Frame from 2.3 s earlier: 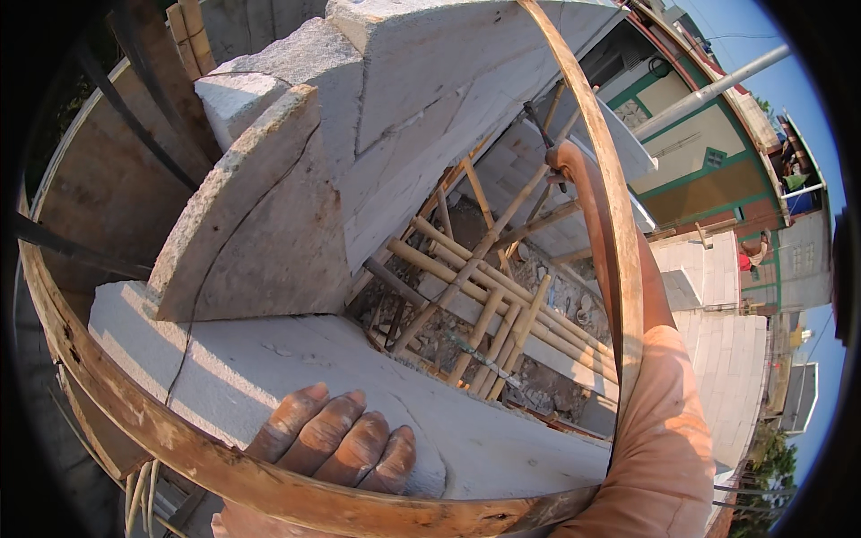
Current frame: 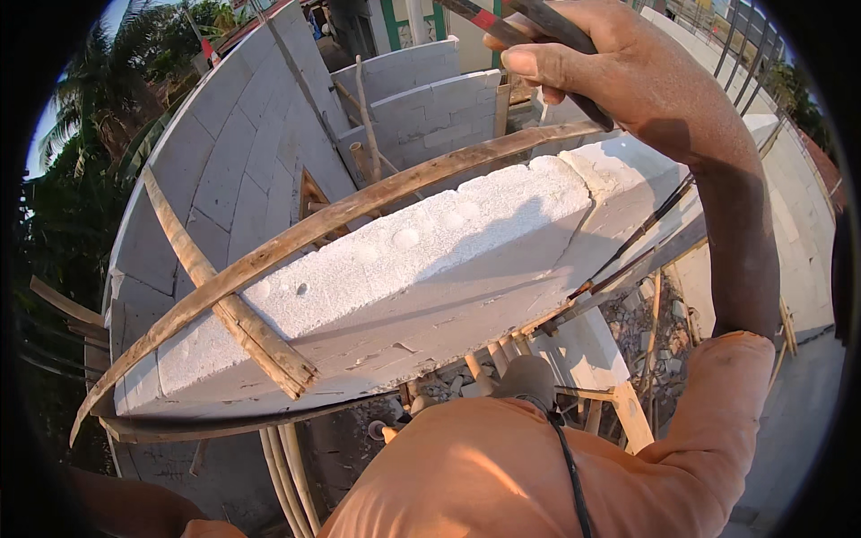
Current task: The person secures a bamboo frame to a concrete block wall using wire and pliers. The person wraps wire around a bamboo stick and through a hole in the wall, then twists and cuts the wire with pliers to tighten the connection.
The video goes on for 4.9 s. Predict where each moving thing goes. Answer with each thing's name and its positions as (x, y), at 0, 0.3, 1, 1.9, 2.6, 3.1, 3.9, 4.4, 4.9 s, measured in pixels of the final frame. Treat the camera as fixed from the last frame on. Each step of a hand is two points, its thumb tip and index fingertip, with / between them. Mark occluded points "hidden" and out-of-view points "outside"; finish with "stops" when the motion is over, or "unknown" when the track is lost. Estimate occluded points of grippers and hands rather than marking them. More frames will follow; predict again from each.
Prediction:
metal pincer pliers: (518, 30) (604, 97) (608, 142) (699, 164) (541, 330) (546, 339) (623, 306) (665, 349) (687, 384)
thin tie wire: hidden hidden (342, 235) (543, 520) (431, 425) (431, 400) hidden hidden hidden
right hand: (539, 75)/(548, 79) (664, 155)/(665, 135) (638, 177)/(634, 152) (674, 192)/(651, 183) (552, 361)/(547, 347) (561, 349)/(555, 337) (628, 321)/(627, 318) (661, 358)/(660, 354) (677, 388)/(681, 387)

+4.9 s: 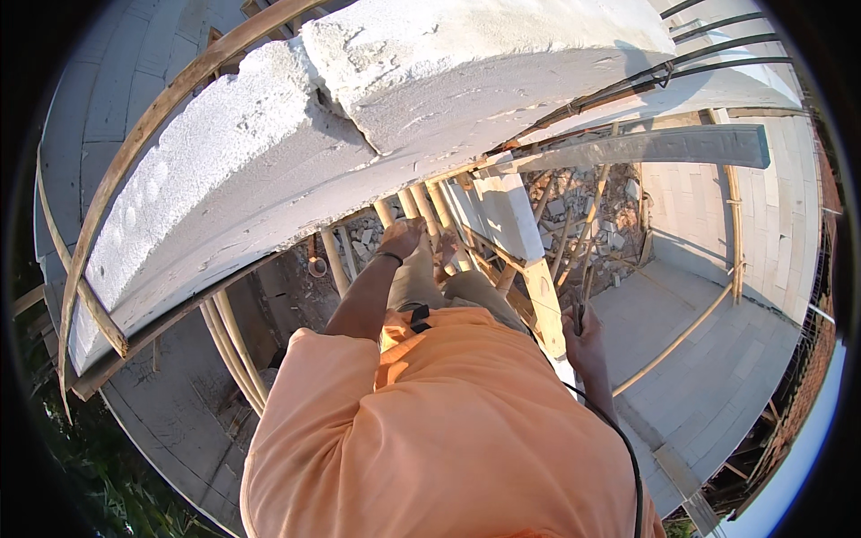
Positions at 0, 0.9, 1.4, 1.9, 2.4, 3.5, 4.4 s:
metal pincer pliers: (579, 317) (554, 255) (561, 252) (523, 196) (539, 190) (541, 209) (568, 221)
long split bamboo strip: (155, 118) (155, 118) (155, 118) (155, 118) (155, 118) hidden (189, 159)
thin tie wire: hidden hidden (482, 185) (483, 165) (298, 128) (337, 148) (395, 155)
left hand: (424, 230)/(417, 219) (375, 220)/(374, 235) (454, 99)/(448, 141) (268, 4)/(342, 81) unknown
right hand: (565, 317)/(571, 317) (537, 259)/(538, 257) (545, 247)/(542, 243) (492, 206)/(490, 189) (487, 200)/(472, 191) (494, 222)/(480, 209) (528, 233)/(515, 215)

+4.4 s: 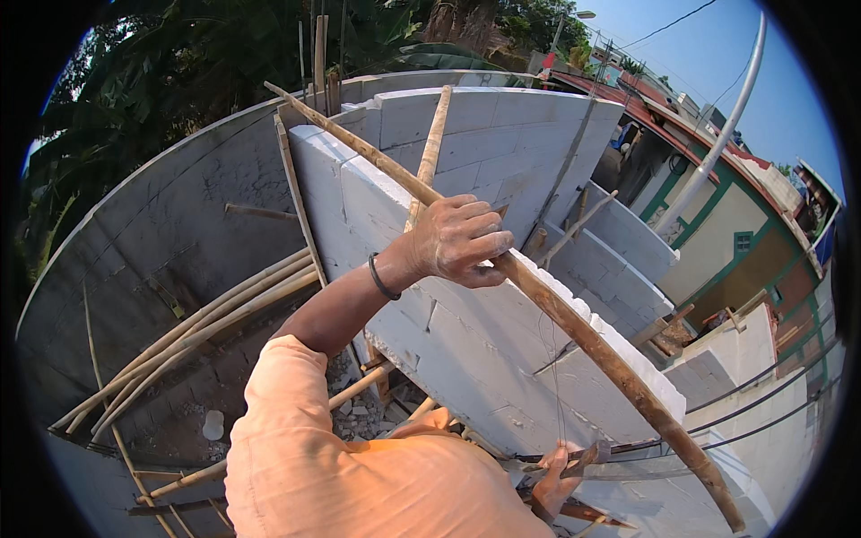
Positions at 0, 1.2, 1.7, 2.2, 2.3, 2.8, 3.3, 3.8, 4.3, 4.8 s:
metal pincer pliers: (581, 459) (556, 455) (582, 472) (540, 406) (536, 417) (623, 507) (579, 477) (582, 472) (565, 464) (573, 475)
long split bamboo strip: (531, 285) (530, 280) (509, 258) (517, 255) stops
thin tie wire: (558, 377) hidden hidden (518, 330) (522, 324) (595, 364) (572, 453) (568, 453) (558, 442) (531, 438)
left hand: (502, 261)/(501, 242) (435, 207)/(450, 190) (448, 223)/(464, 192) (535, 342)/(558, 342) (540, 332)/(558, 341) (599, 359)/(576, 381) (584, 442)/(549, 438) (577, 445)/(545, 444) (565, 435)/(555, 436) (526, 415)/(516, 414)
right hand: (564, 448)/(561, 442) (545, 456)/(546, 450) (570, 459)/(566, 452) (525, 406)/(521, 401) (523, 410)/(517, 405) (614, 479)/(606, 466) (573, 475)/(559, 485) (572, 475)/(562, 477) (558, 466)/(550, 474) (557, 474)/(547, 481)

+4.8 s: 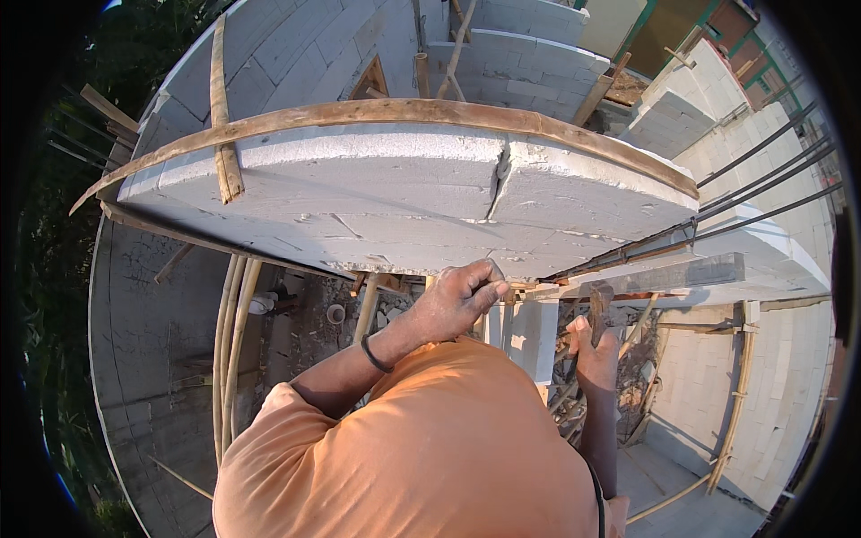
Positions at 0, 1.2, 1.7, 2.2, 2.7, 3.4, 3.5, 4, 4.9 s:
metal pincer pliers: (599, 312) (500, 243) (557, 305) (564, 296) (533, 237) (526, 254) (528, 252) (489, 254) (609, 249)
thin tie wire: (525, 299) (422, 236) (373, 241) (436, 223) (462, 207) (466, 228) (466, 228) (440, 237) (542, 157)
left hand: (500, 283)/(488, 287) (342, 158)/(364, 159) (179, 204)/(193, 188) (218, 219)/(224, 209) (437, 234)/(443, 241) (432, 185)/(458, 189) (434, 184)/(469, 184) (406, 206)/(431, 205) (264, 150)/(275, 157)
right hand: (580, 320)/(573, 330) (478, 257)/(489, 244) (512, 286)/(511, 278) (529, 302)/(539, 287) (509, 238)/(500, 242) (497, 253)/(493, 253) (498, 256)/(493, 257) (465, 260)/(471, 256) (566, 239)/(561, 233)

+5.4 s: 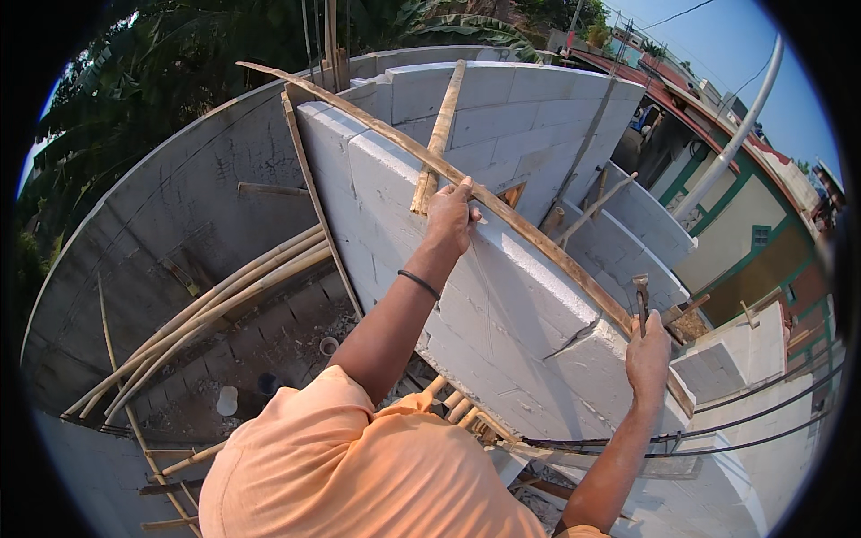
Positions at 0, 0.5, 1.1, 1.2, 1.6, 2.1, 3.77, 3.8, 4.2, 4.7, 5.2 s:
metal pincer pliers: (642, 304) (675, 306) (681, 333) (689, 342) (658, 388) (603, 413) (614, 404) (614, 404) (593, 372) (622, 339) (609, 372)
long split bamboo strip: (518, 223) (528, 201) (517, 176) (525, 177) (505, 201) (473, 256) (504, 272) (506, 274) (534, 287) (559, 263) (557, 312)
thin tie wire: (630, 269) (657, 259) (654, 250) (663, 254) (638, 294) (581, 318) (602, 333) (602, 337) hidden hidden hidden
thin tie wire: hidden hidden (465, 219) (473, 223) (474, 252) (440, 290) (462, 304) (464, 305) (483, 331) (490, 338) (514, 351)
left hand: (468, 177)/(470, 186) (430, 141)/(453, 147) (387, 102)/(421, 107) (391, 96)/(425, 104) (397, 119)/(430, 129) (390, 171)/(418, 179) (447, 199)/(467, 211) (450, 204)/(470, 216) (495, 234)/(518, 247) (522, 216)/(544, 233) (515, 244)/(532, 264)
right hand: (641, 323)/(645, 329) (665, 317)/(669, 315) (666, 337)/(682, 322) (668, 363)/(687, 336) (647, 404)/(667, 383) (599, 423)/(614, 410) (607, 425)/(616, 414) (607, 423)/(616, 415) (592, 388)/(610, 383) (621, 356)/(636, 348) (609, 397)/(628, 385)

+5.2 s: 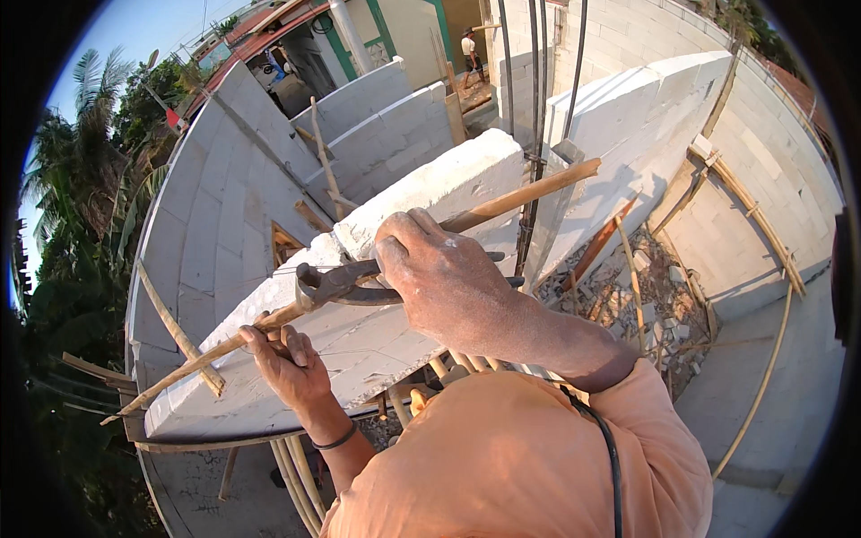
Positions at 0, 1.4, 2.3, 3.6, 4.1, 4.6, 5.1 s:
metal pincer pliers: (370, 278) (406, 246) (393, 278) (390, 274) (395, 270) (402, 263) (655, 167)
long split bamboo strip: (330, 289) (299, 308) (312, 305) (366, 280) (409, 263) (415, 262) (379, 271)
thin tie wire: hidden (339, 244) (302, 269) hidden hidden hidden (608, 146)
thin tie wire: (343, 356) (294, 245) (207, 209) hidden hidden hidden (277, 362)
left hand: (238, 337)/(260, 321) (262, 282)/(261, 266) (209, 204)/(213, 205) (466, 302)/(459, 284) (547, 207)/(520, 170) (550, 199)/(527, 166) (551, 200)/(532, 172)
right hand: (404, 280)/(397, 253) (423, 252)/(418, 241) (423, 279)/(413, 261) (398, 285)/(402, 265) (385, 279)/(391, 260) (402, 270)/(411, 253) (630, 184)/(627, 173)

